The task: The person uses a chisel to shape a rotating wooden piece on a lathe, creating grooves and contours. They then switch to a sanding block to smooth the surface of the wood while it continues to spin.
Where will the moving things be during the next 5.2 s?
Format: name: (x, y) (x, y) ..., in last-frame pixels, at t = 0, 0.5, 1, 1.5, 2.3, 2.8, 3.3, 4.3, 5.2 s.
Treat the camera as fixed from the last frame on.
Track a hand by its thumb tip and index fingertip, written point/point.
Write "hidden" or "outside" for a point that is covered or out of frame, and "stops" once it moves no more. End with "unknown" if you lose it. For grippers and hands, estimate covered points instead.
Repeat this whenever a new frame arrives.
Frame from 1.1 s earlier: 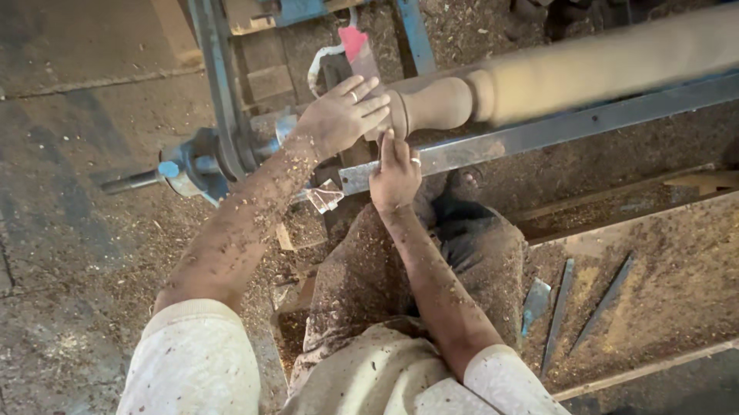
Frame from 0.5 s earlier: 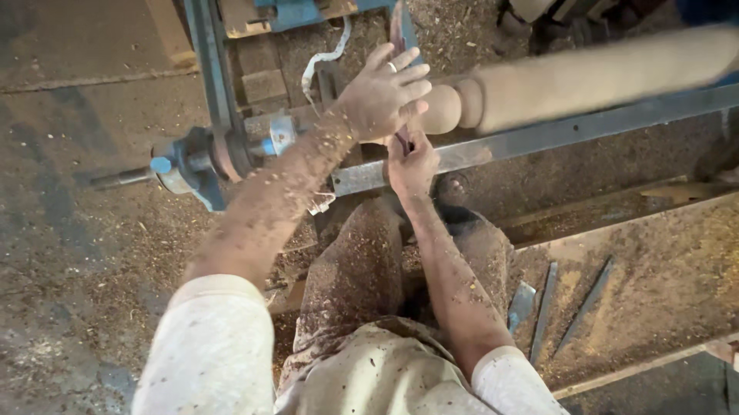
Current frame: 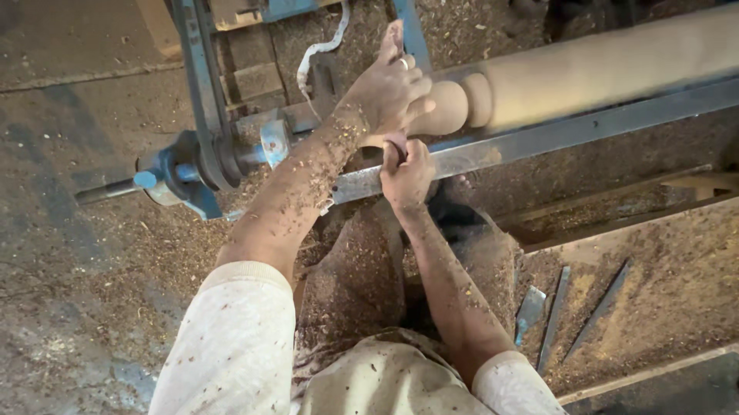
red-tipped flat sanding strip: (395, 86) (389, 96) (389, 99) (390, 100) (369, 125) (371, 111) (561, 254) (518, 318) (524, 314)
long turned wooden piece: (554, 78) (554, 78) (554, 78) (554, 78) (554, 78) (554, 78) (554, 78) (554, 78) (540, 90)
left hand: (431, 107)/(417, 90) (425, 100)/(428, 69) (424, 96)/(426, 67) (426, 90)/(430, 60) (391, 127)/(389, 112) (384, 124)/(390, 91) (288, 199)/(309, 200) (278, 209)/(273, 204) (385, 96)/(380, 86)
right hand: (388, 142)/(398, 151) (385, 143)/(398, 154) (387, 142)/(400, 155) (389, 143)/(401, 153) (378, 172)/(391, 145) (375, 174)/(384, 146) (541, 311)/(543, 299) (478, 349)/(501, 332) (502, 348)/(506, 326)

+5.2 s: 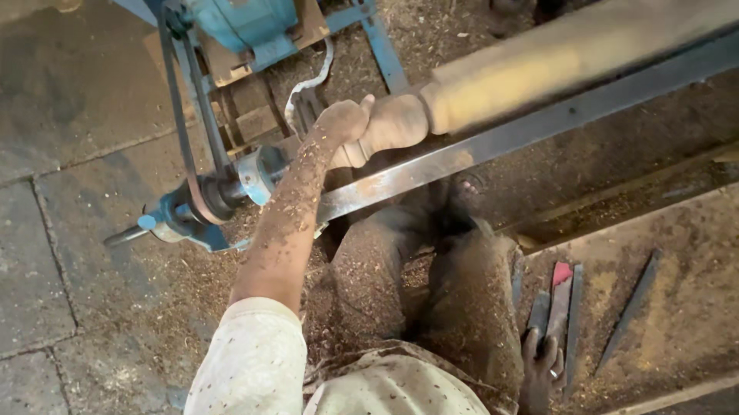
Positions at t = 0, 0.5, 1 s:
long turned wooden piece: (525, 71) (506, 85) (519, 76)
left hand: (365, 109)/(363, 102) (376, 98)/(361, 111) (362, 74)/(356, 85)
right hand: (538, 348)/(538, 323) (549, 329)/(541, 311) (523, 341)/(538, 319)

